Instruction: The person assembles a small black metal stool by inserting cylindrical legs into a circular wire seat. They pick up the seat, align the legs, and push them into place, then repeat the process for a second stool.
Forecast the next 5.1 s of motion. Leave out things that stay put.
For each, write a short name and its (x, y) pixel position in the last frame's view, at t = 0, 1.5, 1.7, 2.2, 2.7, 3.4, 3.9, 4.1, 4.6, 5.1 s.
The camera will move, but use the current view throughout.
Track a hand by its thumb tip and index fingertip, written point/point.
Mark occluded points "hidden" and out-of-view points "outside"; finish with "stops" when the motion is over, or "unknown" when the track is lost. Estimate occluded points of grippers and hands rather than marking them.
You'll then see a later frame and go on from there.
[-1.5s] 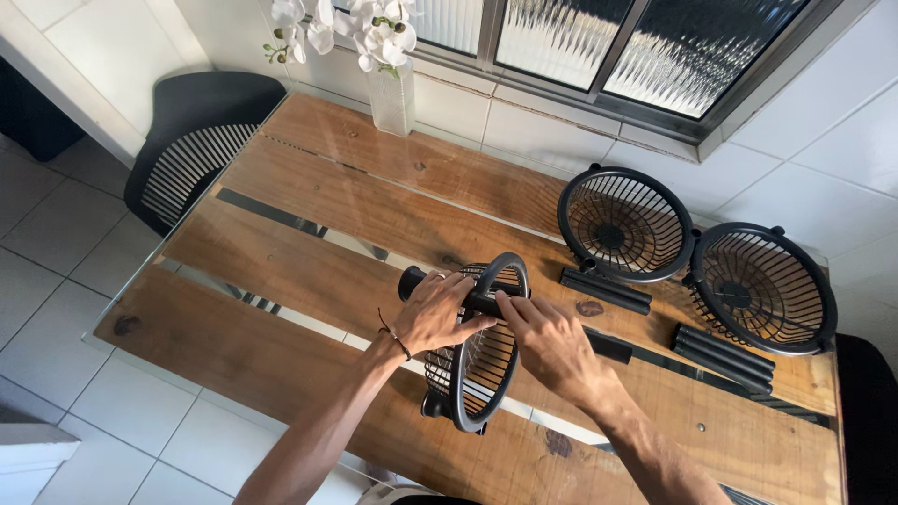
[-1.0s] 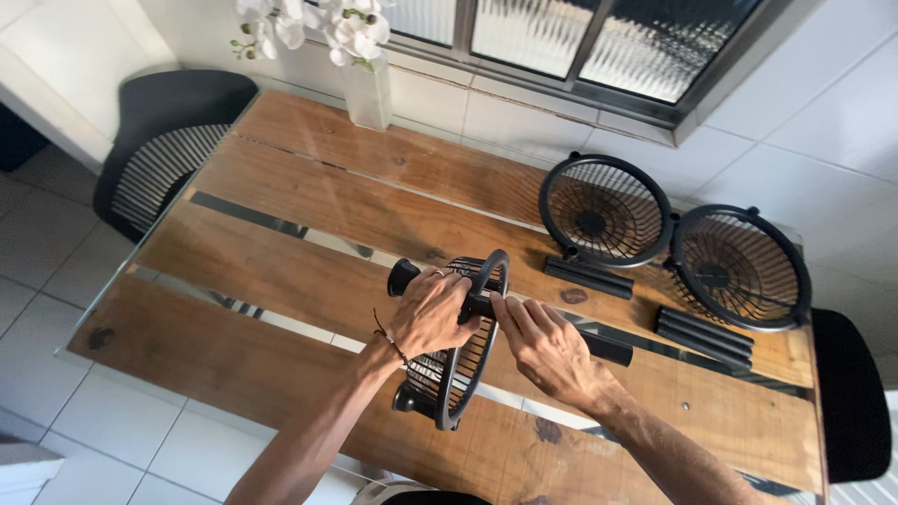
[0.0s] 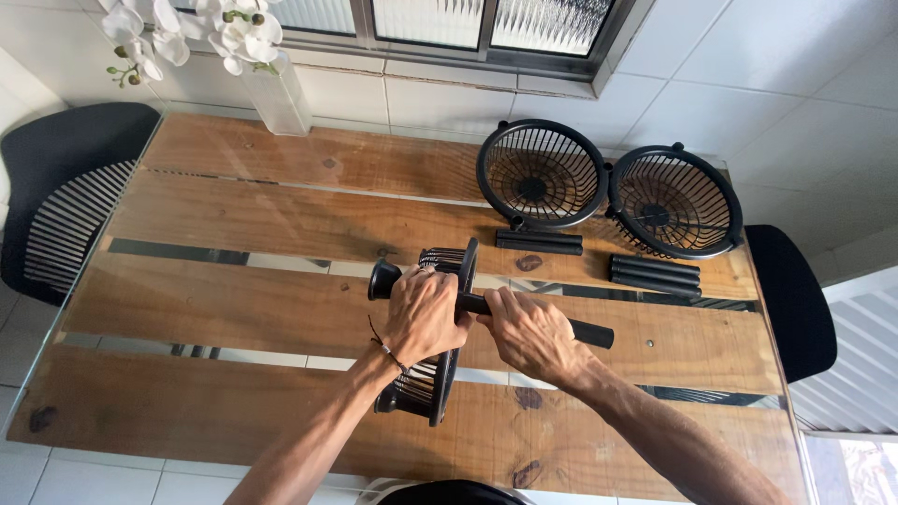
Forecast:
black wire basket with feet: (428, 337) (430, 332) (429, 331) (431, 331) (434, 329) (429, 313) (412, 301) (404, 291) (393, 291) (400, 269)
black cylindrical leg tube: (540, 320) (520, 315) (516, 317) (515, 320) (514, 315) (502, 270) (505, 247) (503, 235) (493, 231) (482, 208)
left hand: (463, 313)/(449, 296) (449, 309)/(435, 297) (450, 309)/(435, 300) (450, 312)/(435, 300) (455, 309)/(438, 297) (451, 282)/(428, 236) (420, 373)/(374, 344) (397, 362)/(377, 344) (402, 360)/(392, 356) (428, 322)/(416, 314)
right hand: (482, 316)/(500, 306) (506, 327)/(537, 319) (505, 324)/(536, 329) (510, 324)/(540, 346) (506, 312)/(528, 336) (499, 281)/(522, 278) (504, 245)/(519, 256) (503, 233)/(513, 247) (497, 249)/(494, 210) (408, 364)/(417, 317)

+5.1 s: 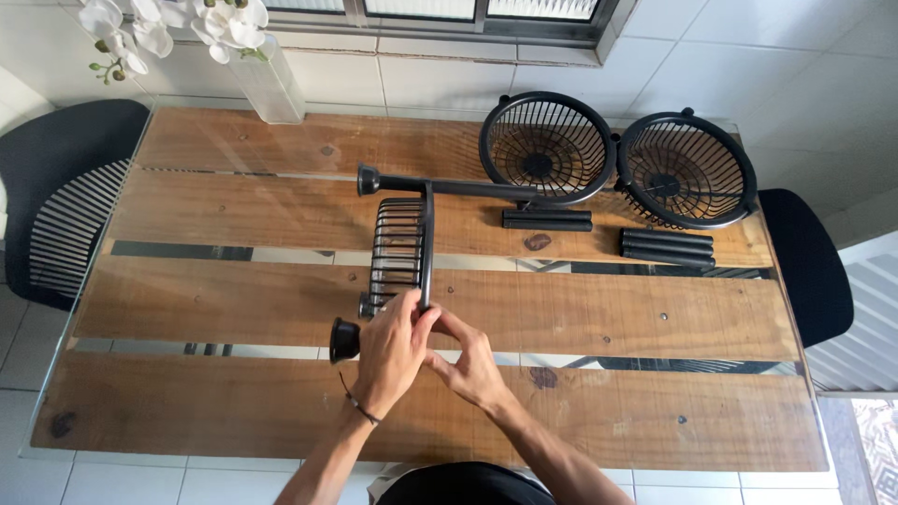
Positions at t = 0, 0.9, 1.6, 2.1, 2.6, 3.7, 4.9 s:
black wire basket with feet: (403, 255) (379, 266) (392, 276) (402, 284) (400, 276) (415, 282) (415, 282)
black cylindrical leg tube: (484, 189) (449, 226) (442, 215) (441, 209) (440, 203) (457, 210) (457, 210)
black cylindrical leg tube: (547, 224) (547, 224) (547, 224) (547, 224) (547, 224) (547, 224) (529, 346)
left hand: (435, 310)/(422, 302) (408, 301)/(422, 273) (414, 339)/(421, 323) (437, 387)/(453, 363) (473, 390)/(475, 346) (511, 270)/(482, 237) (501, 331)/(513, 305)
right hand: (417, 353)/(424, 305) (428, 286)/(426, 262) (444, 328)/(446, 296) (452, 356)/(450, 333) (466, 353)/(478, 326) (566, 269)/(587, 245) (521, 359)/(528, 339)

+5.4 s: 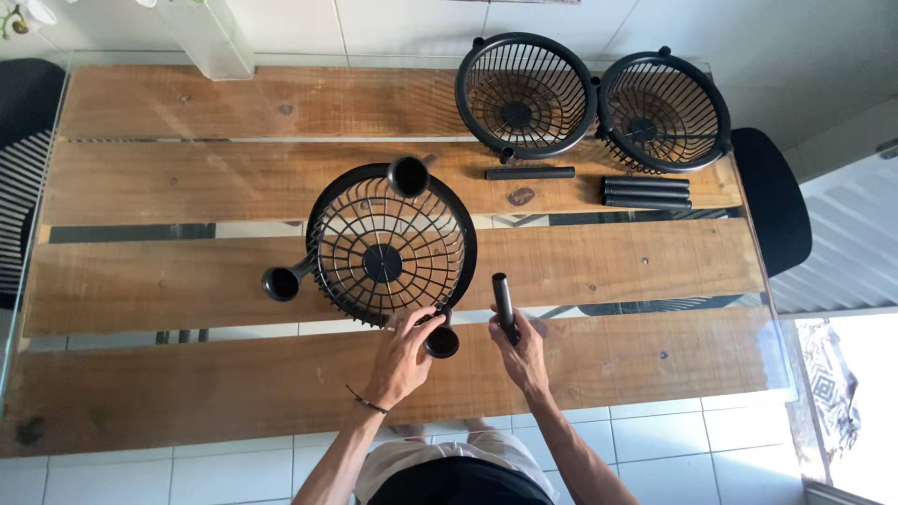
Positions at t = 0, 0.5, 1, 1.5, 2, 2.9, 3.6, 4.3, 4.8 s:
black wire basket with feet: (390, 245) (390, 242) (405, 265) (398, 249) (397, 266) (399, 279) stops
black cylindrical leg tube: (427, 163) (415, 159) (466, 204) (475, 233) (483, 240) (487, 239) (479, 233) stops
black cylindrical leg tube: (504, 307) (495, 287) (496, 276) (473, 263) (479, 267) (489, 267) (492, 260) (491, 256) (486, 255)
left hand: (429, 351)/(442, 318) (448, 330)/(433, 294) (403, 283)/(381, 246) (420, 284)/(409, 222) (411, 271)/(403, 223) (427, 263)/(403, 237) (430, 256)/(416, 240) stops
right hand: (491, 325)/(494, 309) (482, 306)/(484, 286) (465, 285)/(465, 263) (445, 272)/(441, 257) (485, 291)/(481, 252) (507, 289)/(505, 253) (509, 277)/(516, 253) (499, 269)/(523, 262) (492, 267)/(519, 267)

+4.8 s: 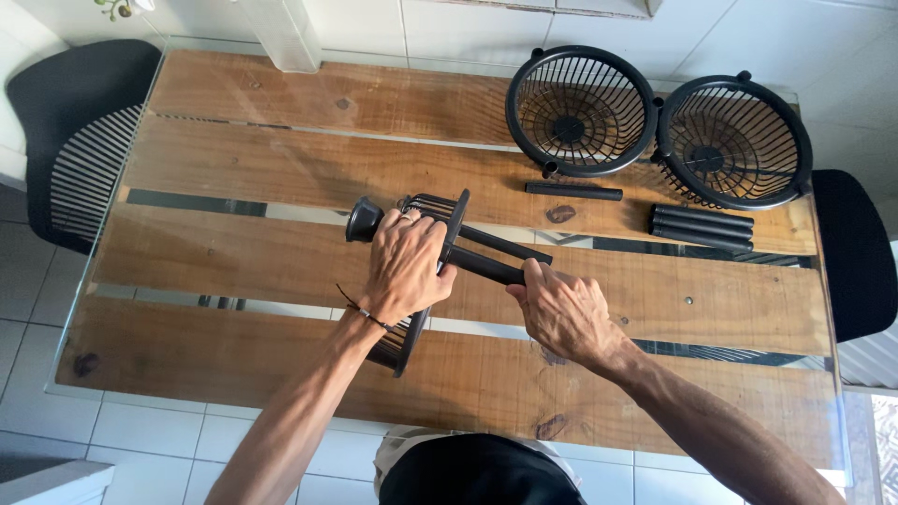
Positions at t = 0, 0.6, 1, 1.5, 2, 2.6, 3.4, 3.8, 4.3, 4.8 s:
black wire basket with feet: (418, 282) (416, 278) (421, 278) (418, 285) (416, 265) (418, 263) (440, 255) (436, 252) (454, 240) (454, 240)
black cylindrical leg tube: (505, 245) (507, 240) (513, 243) (490, 237) (494, 266) (470, 361) (465, 353) (466, 347) (467, 338) (467, 338)
black cylindrical leg tube: (505, 274) (497, 271) (493, 276) (508, 257) (515, 202) (502, 215) (521, 229) (515, 224) (527, 203) (527, 203)
left hand: (445, 264)/(433, 249) (437, 261)/(427, 251) (440, 260)/(430, 248) (448, 257)/(429, 235) (425, 342)/(382, 286) (423, 318)/(411, 285) (500, 280)/(493, 223) (503, 323)/(509, 279) (544, 298)/(537, 253) (542, 236)/(520, 201)
right hand: (511, 286)/(540, 290) (504, 281)/(533, 288) (503, 279)/(518, 309) (503, 278)/(517, 245) (524, 205)/(523, 203) (512, 221)/(516, 201) (464, 363)/(448, 332) (476, 354)/(468, 338) (555, 314)/(572, 276) (592, 241)/(613, 208)

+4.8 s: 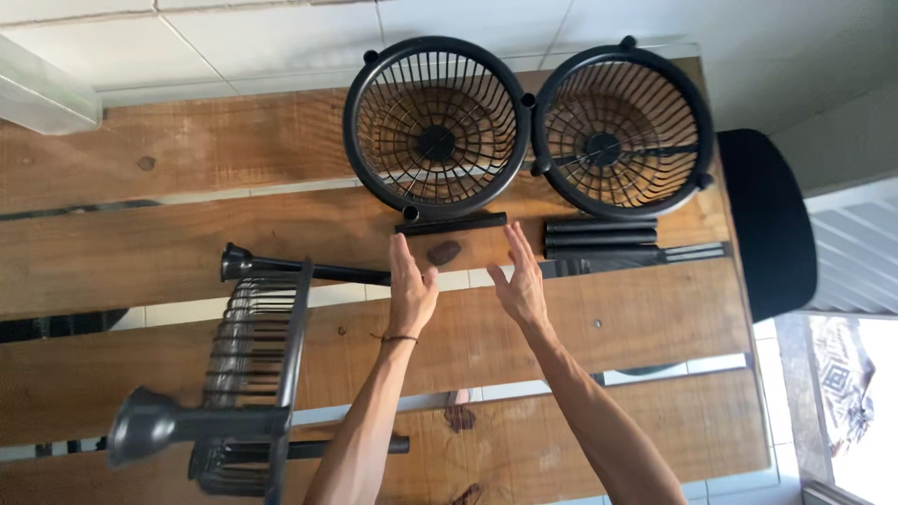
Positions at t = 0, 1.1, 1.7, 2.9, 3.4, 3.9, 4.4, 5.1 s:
black wire basket with feet: (255, 382) (255, 382) (259, 409) (276, 398) (276, 398) (278, 392) (276, 397) (272, 398)
black cylindrical leg tube: (344, 447) (344, 447) (351, 467) (372, 461) (371, 466) (371, 463) (368, 469) (339, 482)
black cylindrical leg tube: (354, 275) (354, 275) (368, 315) (385, 292) (385, 292) (385, 285) (382, 288) (372, 306)
black cylindrical leg tube: (450, 224) (413, 469) outside (336, 464) (351, 452) (368, 452) (369, 450) (344, 436)
left hand: (433, 267)/(398, 231) (374, 479)/(377, 458) (308, 435)/(264, 381) (291, 406)/(264, 391) (297, 408)/(268, 390) (299, 402)/(274, 375) (298, 403)/(270, 387) (302, 403)/(277, 383)
right hand: (490, 266)/(508, 224) (476, 421)/(489, 394) (409, 470)/(403, 436) (382, 433)/(364, 401) (374, 426)/(389, 395) (354, 420)/(374, 390) (350, 417)/(392, 403) (349, 401)/(389, 405)

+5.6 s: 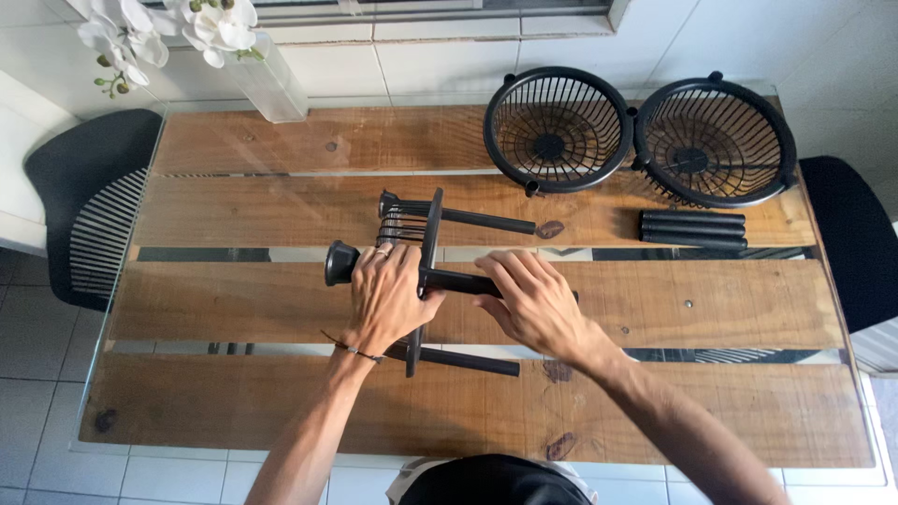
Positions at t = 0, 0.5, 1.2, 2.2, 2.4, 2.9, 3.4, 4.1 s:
black wire basket with feet: (410, 283) (425, 286) (449, 279) (453, 282) (445, 284) (414, 264) (422, 273) (422, 273)
black cylindrical leg tube: (470, 362) (532, 349) (536, 316) (537, 324) (523, 330) (471, 323) (485, 325) (485, 325)
black cylindrical leg tube: (487, 220) (493, 200) (466, 160) (468, 167) (466, 173) (447, 154) (452, 165) (452, 165)
black cylindrical leg tube: (498, 288) (448, 240) (356, 287) (364, 298) (351, 290) (304, 253) (312, 265) (312, 265)
black round wire basket: (557, 130) (557, 130) (557, 130) (557, 130) (557, 130) (557, 130) (557, 130) (559, 195)
left hand: (438, 287)/(416, 269) (400, 269)/(381, 264) (382, 301)/(376, 307) (380, 313)/(374, 299) (370, 306)/(354, 292) (487, 381)/(484, 378) (594, 226)/(579, 185) (561, 276)/(574, 251)
right hand: (477, 301)/(486, 269) (509, 374)/(513, 373) (526, 331)/(526, 311) (525, 334)/(527, 318) (511, 343)/(515, 325) (476, 343)/(481, 315) (617, 308)/(620, 283) (587, 263)/(578, 239)

